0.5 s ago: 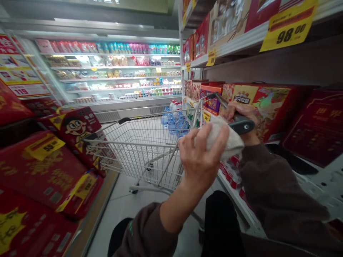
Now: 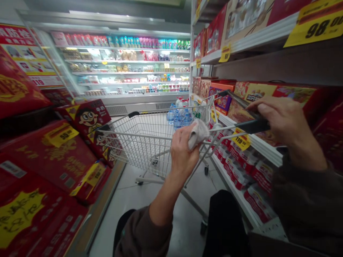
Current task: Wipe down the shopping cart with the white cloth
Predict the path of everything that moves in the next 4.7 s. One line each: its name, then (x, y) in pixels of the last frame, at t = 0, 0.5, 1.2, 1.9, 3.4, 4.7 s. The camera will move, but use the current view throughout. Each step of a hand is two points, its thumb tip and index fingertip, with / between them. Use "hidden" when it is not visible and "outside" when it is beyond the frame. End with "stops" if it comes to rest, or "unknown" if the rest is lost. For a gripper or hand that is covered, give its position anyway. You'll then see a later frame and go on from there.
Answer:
white cloth: (198, 133) (189, 129) (192, 135) (195, 139) (209, 132) (186, 133)
metal wire shopping cart: (161, 143) (161, 141) (158, 140) (160, 143) (170, 135) (159, 142)
left hand: (199, 140)/(198, 126) (191, 135)/(190, 125) (185, 140)/(190, 131) (186, 146)/(192, 132) (217, 134)/(220, 128) (181, 138)/(184, 131)
right hand: (254, 108)/(246, 115) (240, 126)/(229, 127) (229, 132)/(225, 131) (239, 131)/(233, 130) (226, 116)/(222, 120) (201, 138)/(201, 136)

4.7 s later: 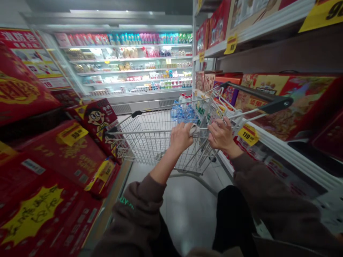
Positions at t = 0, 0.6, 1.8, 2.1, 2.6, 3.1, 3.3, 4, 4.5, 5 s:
white cloth: (192, 129) (212, 130) (162, 137) (164, 138) (169, 140) (150, 145) (162, 143) (135, 150) (138, 152) (107, 155)
metal wire shopping cart: (166, 139) (167, 142) (176, 138) (177, 137) (178, 140) stops
left hand: (188, 134)/(190, 127) (204, 134)/(206, 126) (159, 142)/(163, 132) (162, 142)/(164, 133) (165, 145)/(168, 133) (148, 149)/(150, 140) (159, 147)/(162, 136) (133, 155)/(136, 145) (133, 159)/(137, 146) (111, 156)/(109, 150)
right hand: (208, 134)/(207, 131) (218, 132)/(217, 130) (197, 134)/(194, 128) (192, 134)/(191, 129) (189, 138)/(185, 132) (179, 143)/(176, 137) (167, 147)/(164, 142) (164, 148)/(164, 142) (155, 153)/(153, 148) (154, 153)/(154, 148)

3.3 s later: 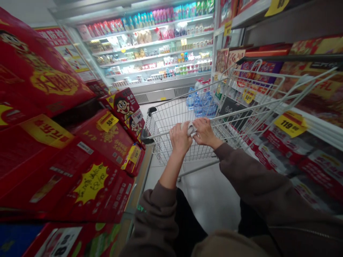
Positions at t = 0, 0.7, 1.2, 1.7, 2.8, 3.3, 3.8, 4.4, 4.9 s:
white cloth: (190, 129) (163, 136) (166, 137) (140, 139) (177, 136) (173, 137) (164, 143) (156, 153) (146, 153)
metal wire shopping cart: (206, 130) (208, 130) (206, 129) (207, 129) (209, 126) (211, 127) (211, 127) (201, 132) (198, 133)
left hand: (187, 133)/(189, 123) (162, 140)/(164, 131) (162, 144)/(165, 131) (143, 141)/(141, 134) (177, 139)/(174, 131) (171, 139)/(171, 132) (164, 148)/(163, 139) (157, 153)/(157, 148) (148, 155)/(149, 149)
right hand: (194, 134)/(191, 128) (192, 135)/(191, 129) (182, 139)/(181, 135) (182, 139)/(181, 135) (184, 140)/(181, 135) (181, 141)/(179, 135) (205, 129)/(204, 125) (206, 132)/(208, 127) (206, 131)/(209, 127)

